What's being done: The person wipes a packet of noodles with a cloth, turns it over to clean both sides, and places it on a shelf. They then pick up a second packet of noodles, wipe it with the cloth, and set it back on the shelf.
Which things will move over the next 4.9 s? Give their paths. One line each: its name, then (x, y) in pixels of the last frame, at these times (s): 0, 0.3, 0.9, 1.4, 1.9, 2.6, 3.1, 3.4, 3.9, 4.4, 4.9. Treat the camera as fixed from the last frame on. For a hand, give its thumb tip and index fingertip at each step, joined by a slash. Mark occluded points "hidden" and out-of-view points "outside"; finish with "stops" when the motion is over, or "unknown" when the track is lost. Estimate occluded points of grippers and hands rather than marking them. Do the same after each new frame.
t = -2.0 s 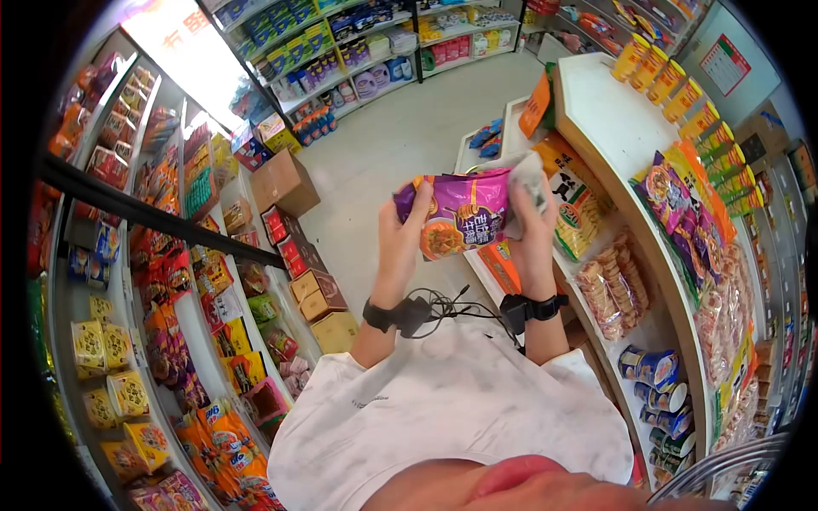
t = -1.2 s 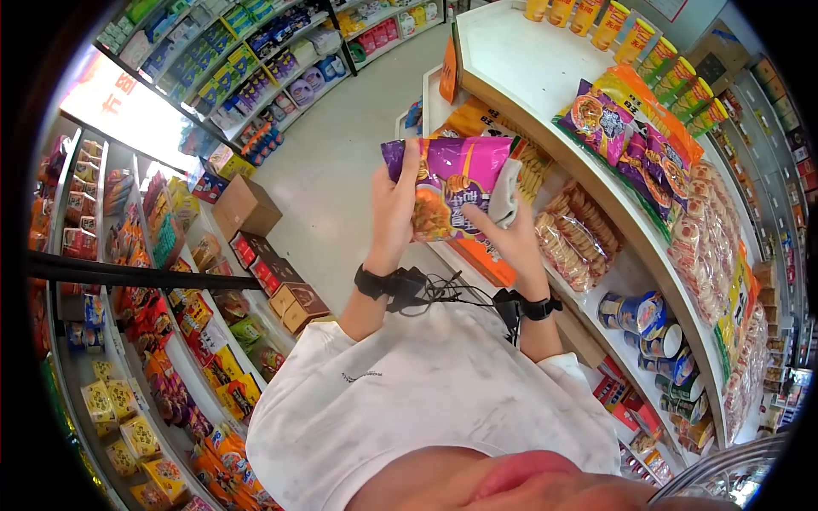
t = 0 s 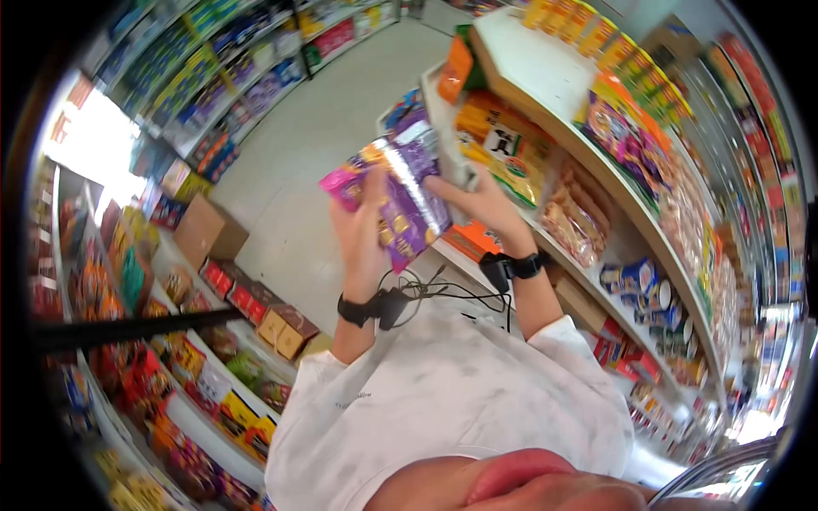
purple noodle packet: (396, 194) (416, 187) (377, 149) (381, 170) (366, 163) (423, 137) (549, 164) (591, 164) (624, 126) (613, 129) (613, 129)
grey cleaning cloth: (451, 151) (474, 163) (398, 217) (462, 146) (471, 150) (507, 170) (613, 182) (636, 193) (623, 131) (572, 145) (361, 235)
left hand: (370, 169)/(374, 161) (376, 160)/(384, 155) (360, 173)/(383, 156) (316, 162)/(344, 143) (344, 178)/(339, 157) (433, 151)/(412, 127) (574, 158)/(567, 142) (613, 164)/(601, 147) (618, 116)/(600, 93) (414, 153)/(414, 149) (233, 400)/(233, 389)
right hand: (429, 187)/(435, 181) (436, 181)/(442, 170) (402, 233)/(383, 181) (439, 168)/(444, 143) (463, 157)/(459, 150) (490, 178)/(481, 152) (611, 178)/(602, 173) (632, 186)/(632, 184) (620, 145)/(641, 124) (575, 139)/(572, 133) (352, 221)/(342, 216)

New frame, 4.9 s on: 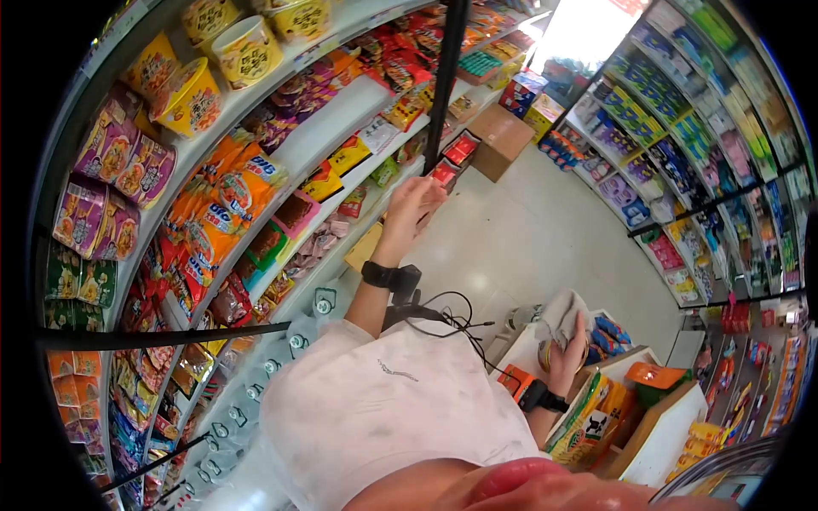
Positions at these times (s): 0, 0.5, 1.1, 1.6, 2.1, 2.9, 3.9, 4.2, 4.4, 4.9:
grey cleaning cloth: (561, 324) (462, 185) (355, 89) (339, 100) (365, 85) (411, 111) (570, 194) (574, 241) (584, 254) (602, 252)
purple noodle packet: hidden hidden hidden hidden (327, 90) (363, 125) (519, 157) (548, 190) (560, 203) (556, 195)
left hand: (427, 179)/(436, 182) (322, 132)/(327, 131) (295, 96)/(298, 97) (291, 97)/(290, 96) (323, 101)/(318, 100) (333, 126)/(337, 117) (479, 143)/(489, 135) (516, 181)/(525, 170) (530, 193)/(538, 180) (522, 178)/(533, 162)
right hand: (577, 319)/(574, 307) (468, 175)/(464, 171) (359, 72)/(353, 78) (340, 80)/(332, 85) (347, 103)/(342, 81) (405, 107)/(403, 107) (568, 184)/(568, 176) (569, 228)/(564, 213) (578, 242)/(575, 228) (602, 240)/(602, 225)

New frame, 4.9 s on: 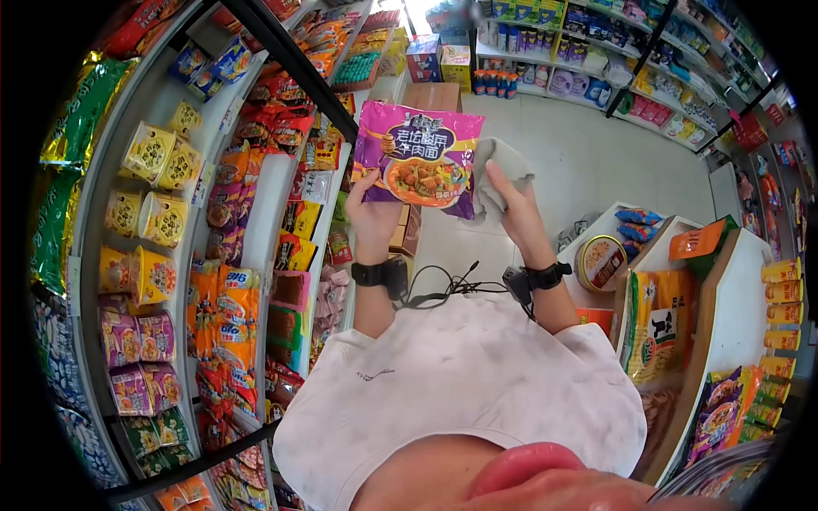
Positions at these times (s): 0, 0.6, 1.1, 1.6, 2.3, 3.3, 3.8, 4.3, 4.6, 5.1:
grey cleaning cloth: (500, 176) (472, 190) (470, 205) (482, 208) (436, 192) (350, 194) (394, 222) (443, 192) (517, 208) (606, 271)
purple noodle packet: (419, 158) (387, 169) (413, 167) (406, 175) (393, 169) (354, 234) (393, 239) (420, 199) (467, 202) (575, 203)
left hand: (372, 172)/(379, 148) (339, 177)/(348, 159) (386, 183)/(402, 167) (380, 183)/(383, 165) (401, 192)/(390, 163) (344, 207)/(360, 200) (401, 232)/(403, 226) (392, 180)/(423, 176) (425, 167)/(451, 161) (544, 175)/(530, 169)
right hand: (486, 168)/(484, 150) (455, 183)/(459, 169) (443, 194)/(449, 182) (462, 197)/(468, 179) (424, 200)/(448, 163) (341, 196)/(351, 175) (382, 222)/(386, 215) (432, 199)/(449, 167) (499, 211)/(497, 197) (594, 230)/(600, 215)

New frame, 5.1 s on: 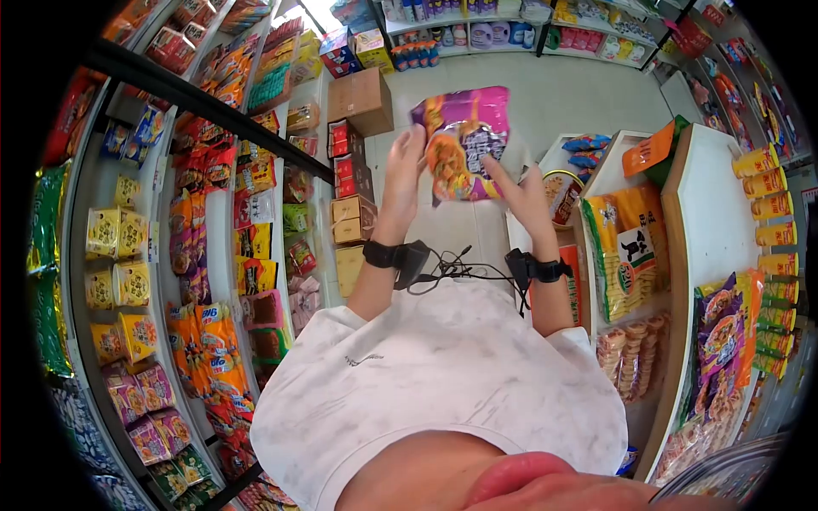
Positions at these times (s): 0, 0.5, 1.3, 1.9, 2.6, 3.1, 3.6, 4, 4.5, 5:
grey cleaning cloth: (518, 204) (514, 116) (464, 127) (463, 205) (577, 351) (606, 388) (609, 382) (601, 365) (587, 350) (602, 358)
purple noodle packet: (461, 144) (470, 140) (397, 157) (399, 167) (546, 279) (611, 350) (618, 320) (611, 290) (617, 307) (602, 274)
left hand: (416, 129)/(414, 128) (452, 120)/(477, 118) (357, 118)/(405, 124) (366, 142)/(395, 143) (537, 274)/(546, 250) (608, 349)/(615, 324) (616, 327)/(625, 298) (605, 282)/(614, 261) (617, 294)/(633, 307) (586, 240)/(606, 256)
right hand: (486, 165)/(494, 148) (487, 128)/(514, 91) (438, 107)/(441, 102) (442, 185)/(448, 178) (574, 335)/(588, 317) (618, 391)/(624, 374) (621, 375)/(632, 363) (615, 359)/(627, 343) (571, 346)/(612, 332) (606, 343)/(617, 324)

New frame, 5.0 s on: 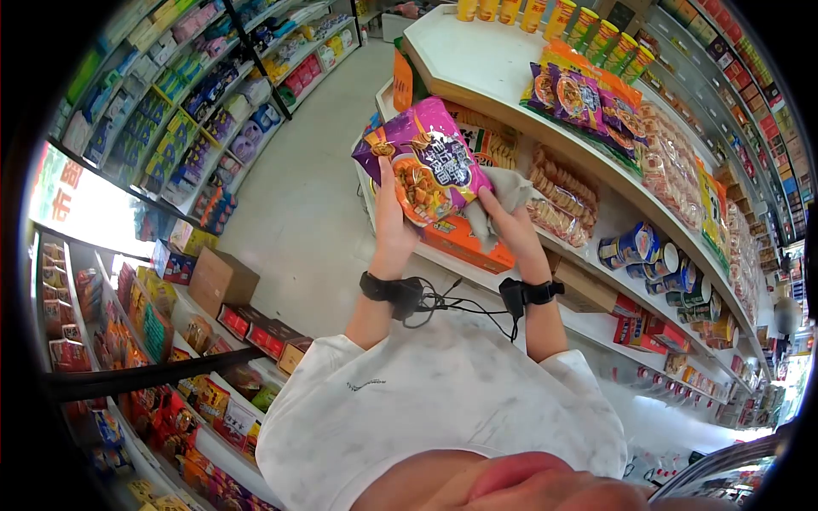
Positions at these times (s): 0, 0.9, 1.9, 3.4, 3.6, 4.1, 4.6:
grey cleaning cloth: (501, 199) (388, 199) (376, 201) (617, 175) (612, 155) (623, 108) (618, 109)
purple noodle packet: (423, 164) (451, 234) (433, 235) (594, 121) (615, 104) (611, 93) (591, 89)
left hand: (384, 160)/(412, 153) (437, 281)/(423, 215) (424, 296)/(405, 222) (591, 130)/(580, 115) (616, 103)/(603, 94) (598, 121)/(595, 90) (524, 118)/(513, 97)
right hand: (485, 188)/(481, 174) (478, 227)/(451, 208) (457, 243)/(428, 225) (595, 168)/(593, 156) (598, 149)/(604, 141) (613, 106)/(623, 96) (608, 108)/(609, 100)

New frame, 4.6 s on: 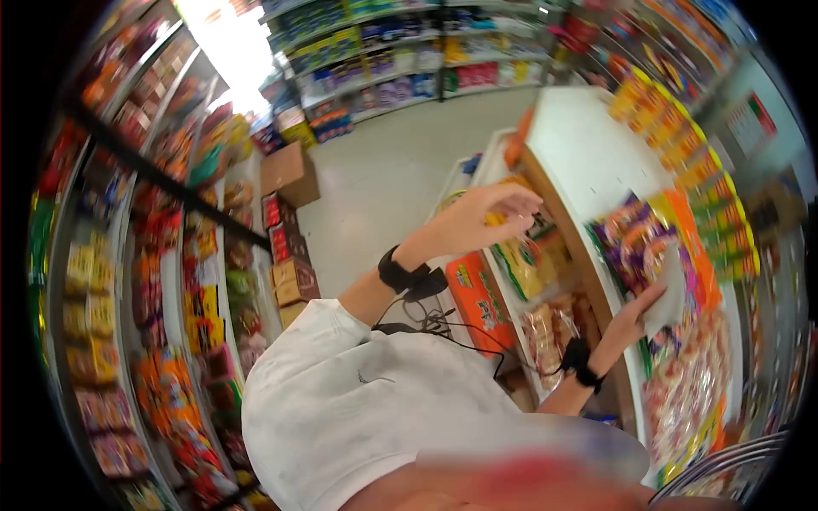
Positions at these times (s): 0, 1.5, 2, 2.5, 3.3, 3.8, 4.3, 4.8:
grey cleaning cloth: (666, 294) (180, 218) (181, 238) (168, 270) (169, 277) (147, 276) (150, 309) (148, 273)
purple noodle packet: hidden hidden hidden hidden (151, 318) (146, 300) (144, 297) (147, 252)
left hand: (527, 228)/(539, 201) (175, 231)/(182, 223) (173, 253)/(179, 249) (153, 320)/(155, 316) (151, 321)/(151, 322) (153, 296)/(147, 302) (149, 323)/(150, 306) (153, 277)/(153, 268)
right hand: (654, 284)/(667, 279) (186, 222)/(175, 218) (172, 232)/(170, 228) (163, 266)/(165, 268) (161, 281)/(164, 285) (145, 282)/(145, 288) (157, 305)/(149, 302) (156, 271)/(138, 263)

